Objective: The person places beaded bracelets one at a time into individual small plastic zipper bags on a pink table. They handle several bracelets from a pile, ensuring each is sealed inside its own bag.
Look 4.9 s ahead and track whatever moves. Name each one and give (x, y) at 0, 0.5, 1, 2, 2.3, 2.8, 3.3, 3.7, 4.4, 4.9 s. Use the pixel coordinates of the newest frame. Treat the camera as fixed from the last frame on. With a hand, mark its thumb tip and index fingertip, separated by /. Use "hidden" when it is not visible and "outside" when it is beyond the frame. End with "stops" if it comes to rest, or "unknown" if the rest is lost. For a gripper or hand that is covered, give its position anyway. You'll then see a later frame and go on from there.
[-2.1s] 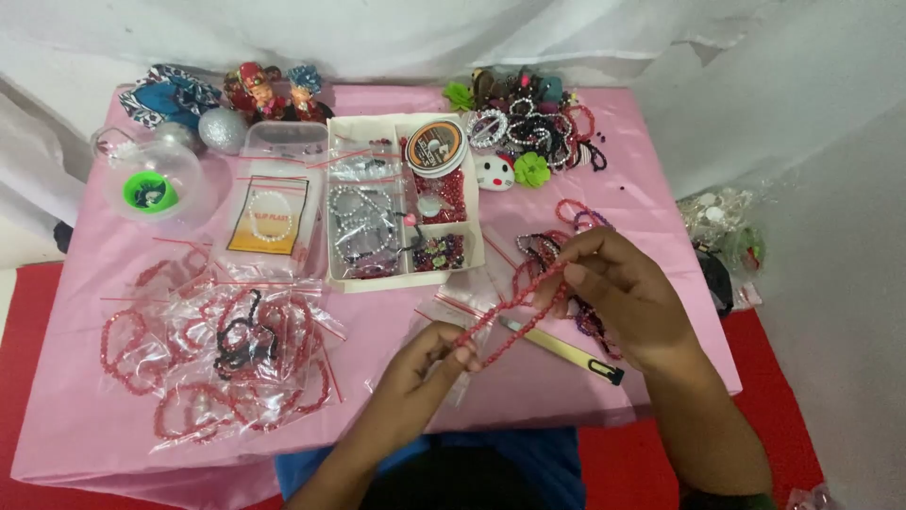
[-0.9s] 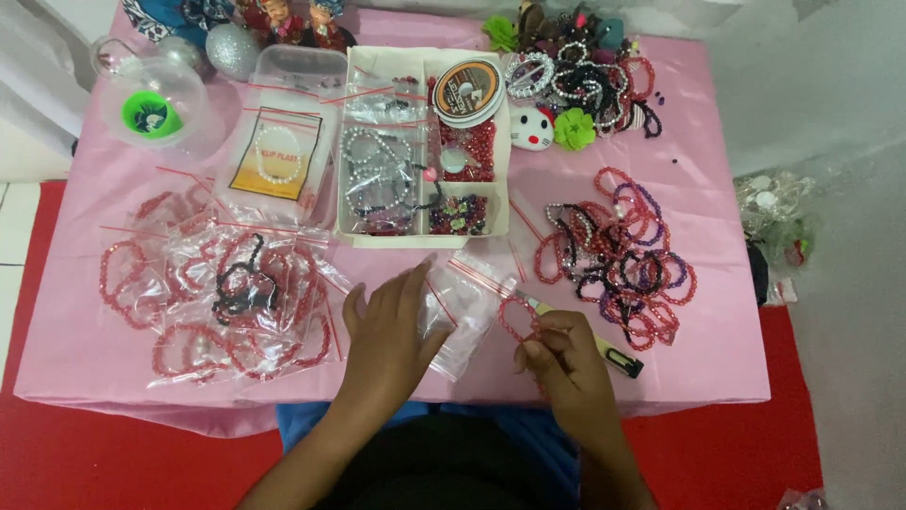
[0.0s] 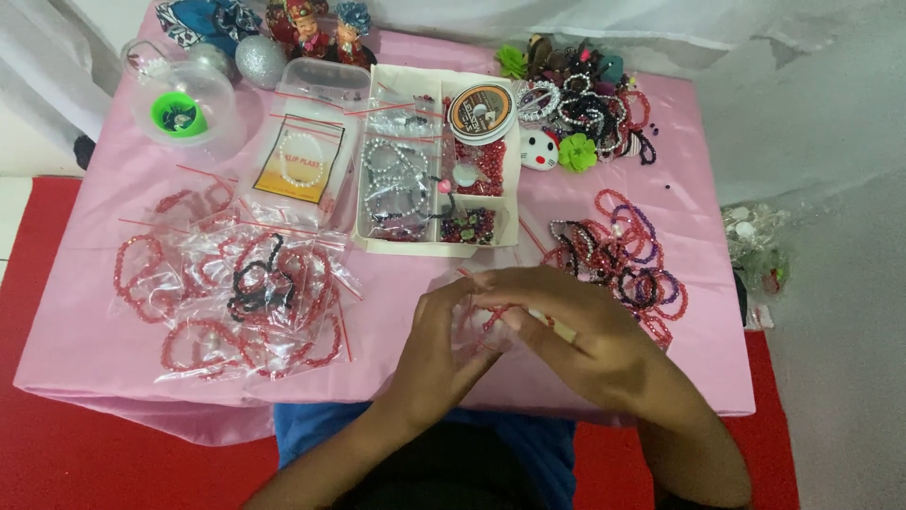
red beaded bracelet: (495, 315) (476, 316) (474, 316) (495, 327) (485, 336) (464, 353) (441, 371) (384, 362) (296, 296) (239, 253)
small clear zipper bag: (478, 323) (465, 316) (476, 311) (490, 315) (485, 328) (456, 363) (441, 366) (391, 357) (301, 292) (248, 254)
small clear zipper bag: (469, 309) (469, 309) (469, 309) (469, 309) (469, 309) (469, 309) (469, 309) (469, 309) (458, 318) (449, 328)
left hand: (503, 342)/(478, 282) (494, 331)/(462, 279) (501, 348)/(466, 271) (467, 313)/(467, 301) (461, 310)/(462, 308) (477, 351)/(476, 350) (429, 345)/(428, 344) (351, 322)/(365, 318) (302, 262)/(258, 214) (351, 290)/(332, 255)
right hand: (509, 318)/(479, 298) (496, 313)/(490, 298) (513, 311)/(492, 297) (527, 315)/(513, 309) (515, 324)/(498, 324) (490, 357)/(486, 355) (481, 375)/(484, 388) (459, 392)/(499, 411) (432, 403)/(439, 351) (434, 407)/(439, 369)

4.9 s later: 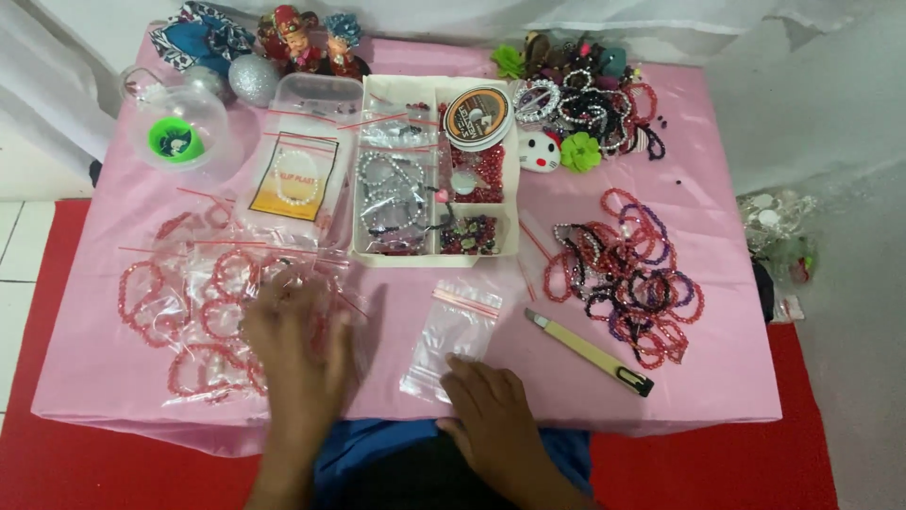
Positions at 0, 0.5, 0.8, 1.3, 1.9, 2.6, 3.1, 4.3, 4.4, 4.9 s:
small clear zipper bag: (450, 340) (467, 340) (463, 320) (459, 317) (390, 297) (391, 319) (418, 355) (455, 401) (450, 401) (482, 394)
small clear zipper bag: hidden hidden hidden hidden (483, 307) (472, 289) (479, 291) stops
left hand: (343, 310)/(321, 275) (387, 354)/(393, 339) (437, 357)/(431, 297) (431, 325)/(435, 280) (361, 306)/(352, 299) (352, 336)/(350, 324) (372, 339)/(370, 332) (428, 401)/(407, 437) (427, 401)/(405, 435) (471, 439)/(462, 444)
right hand: (439, 420)/(443, 381) (486, 382)/(476, 374) (466, 354)/(479, 346) (465, 345)/(470, 350) (446, 348)/(446, 337) (441, 340)/(450, 312) (484, 370)/(467, 357) (480, 398)/(486, 424) (467, 407)/(444, 406) (458, 405)/(472, 348)

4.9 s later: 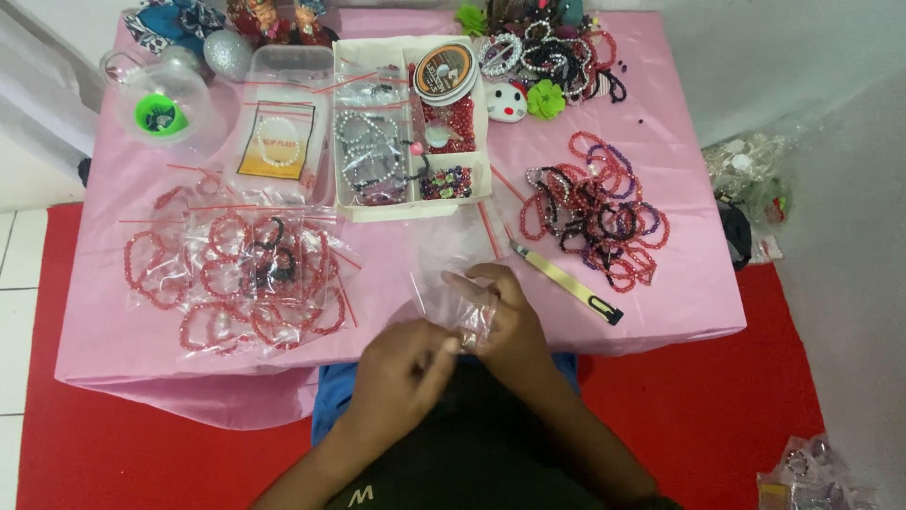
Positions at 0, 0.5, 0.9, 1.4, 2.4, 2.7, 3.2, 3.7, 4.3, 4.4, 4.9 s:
red beaded bracelet: hidden hidden hidden (593, 194) (760, 93) (629, 190) (482, 294) (499, 278) (472, 272) (463, 276) (450, 268)
small clear zipper bag: (460, 309) (459, 320) (460, 310) (420, 257) (429, 264) (427, 262) (416, 270) (420, 250) (430, 278) (432, 280) (440, 275)
left hand: (452, 344)/(445, 352) (413, 309)/(406, 325) (465, 362)/(461, 276) (445, 303)/(405, 233) (419, 278)/(408, 250) (430, 290)/(421, 266) (463, 303)/(473, 289) (437, 270)/(406, 227) (438, 288)/(436, 252) (445, 292)/(443, 258) (431, 270)/(428, 263)
right hand: (443, 329)/(451, 276) (466, 342)/(449, 307) (459, 337)/(458, 288) (569, 221)/(570, 195) (835, 42)/(822, 38) (718, 187)/(655, 167) (485, 319)/(480, 260) (504, 292)/(491, 280) (477, 272)/(465, 271) (471, 275)/(459, 275) (479, 264)/(471, 252)

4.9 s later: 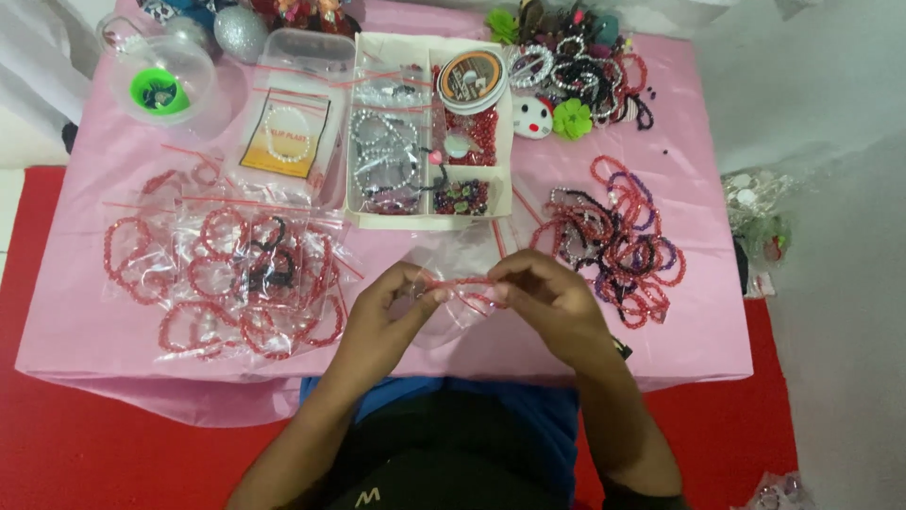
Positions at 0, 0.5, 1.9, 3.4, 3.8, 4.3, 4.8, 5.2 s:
red beaded bracelet: (464, 293) (465, 317) (446, 334) (326, 313) (210, 263) (216, 260) stops
small clear zipper bag: (456, 302) (458, 314) (457, 322) (344, 311) (212, 246) (263, 253) (228, 247) (228, 247)
small clear zipper bag: (467, 249) (467, 249) (467, 249) (467, 249) (467, 249) (459, 285) (475, 270) (446, 275)
left hand: (445, 293)/(440, 284) (465, 306)/(462, 294) (444, 357)/(450, 314) (292, 311)/(307, 308) (155, 198)/(138, 194) (312, 240)/(256, 198) (430, 325)/(424, 283) (448, 301)/(422, 245)
right hand: (496, 292)/(489, 278) (483, 294)/(478, 271) (518, 315)/(512, 314) (462, 357)/(468, 369) (487, 311)/(490, 312) (451, 329)/(454, 304) (495, 300)/(493, 295) (469, 305)/(470, 310)

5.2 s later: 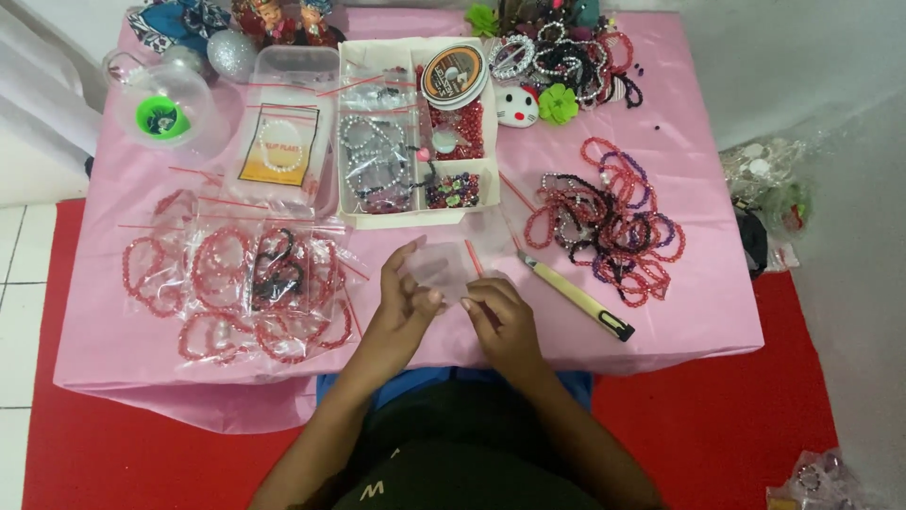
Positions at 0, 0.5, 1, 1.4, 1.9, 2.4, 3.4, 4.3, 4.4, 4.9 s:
small clear zipper bag: (442, 269) (450, 276) (494, 259) (553, 240) (595, 252) (490, 282) (448, 346) (439, 396) (442, 397) (435, 360)
spare clear zipper bags: hidden hidden (461, 287) (462, 292) (431, 256) stops
left hand: (438, 293)/(412, 241) (423, 293)/(405, 232) (470, 332)/(484, 303) (472, 342)/(470, 301) (439, 288)/(452, 251) (456, 307)/(463, 258) (440, 354)/(420, 373) (429, 384)/(413, 398) (429, 383)/(415, 396) (433, 373)/(419, 387)
right hand: (465, 296)/(466, 301) (500, 281)/(489, 291) (522, 279)/(525, 277) (555, 276)/(572, 255) (587, 278)/(603, 271) (532, 284)/(537, 282) (465, 360)/(469, 376) (441, 397)/(443, 420) (441, 389)/(447, 431) (442, 376)/(462, 407)

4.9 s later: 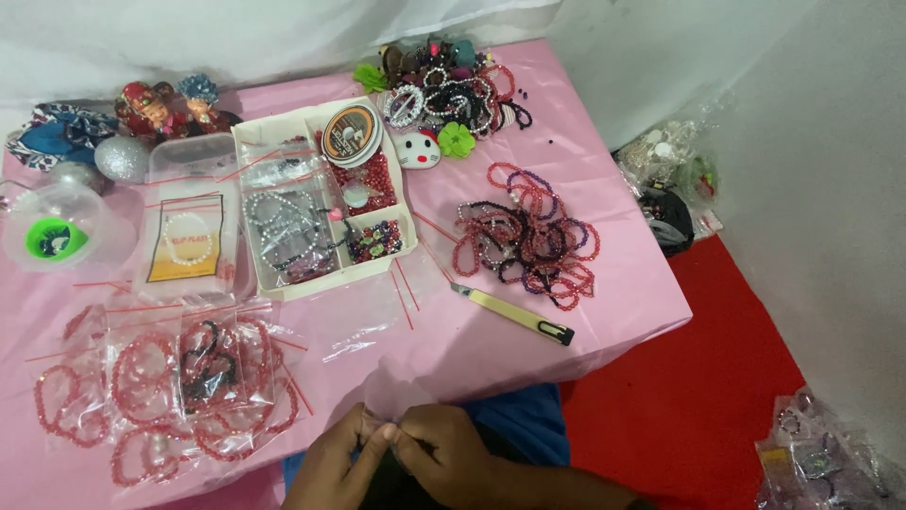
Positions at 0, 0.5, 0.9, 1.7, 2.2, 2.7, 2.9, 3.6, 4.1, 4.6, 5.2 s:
small clear zipper bag: (382, 418) (382, 403) (390, 384) (402, 361) (382, 368) (344, 344) (348, 357) (354, 345) hidden hidden (351, 358)
red beaded bracelet: (507, 177) (507, 177) (507, 177) (507, 177) (507, 177) (507, 177) (503, 174) (448, 251) (419, 286) (382, 343) (406, 358)
left hand: (391, 429)/(380, 446) (378, 435)/(358, 465) (416, 421)/(392, 444) (345, 359)/(313, 314) (323, 364)/(307, 326) (302, 355)/(295, 334) (318, 346)/(305, 320) (374, 351)/(356, 309) (371, 348)/(400, 326) (366, 367)/(387, 338) (366, 368)/(343, 318)
right hand: (394, 431)/(421, 458) (405, 418)/(406, 415) (398, 408)/(403, 384) (442, 380)/(435, 318) (417, 404)/(414, 331) (508, 206)/(497, 200) (516, 188)/(517, 184) (482, 201)/(473, 205) (468, 233)/(462, 237) (439, 341)/(419, 276) (425, 373)/(409, 386)

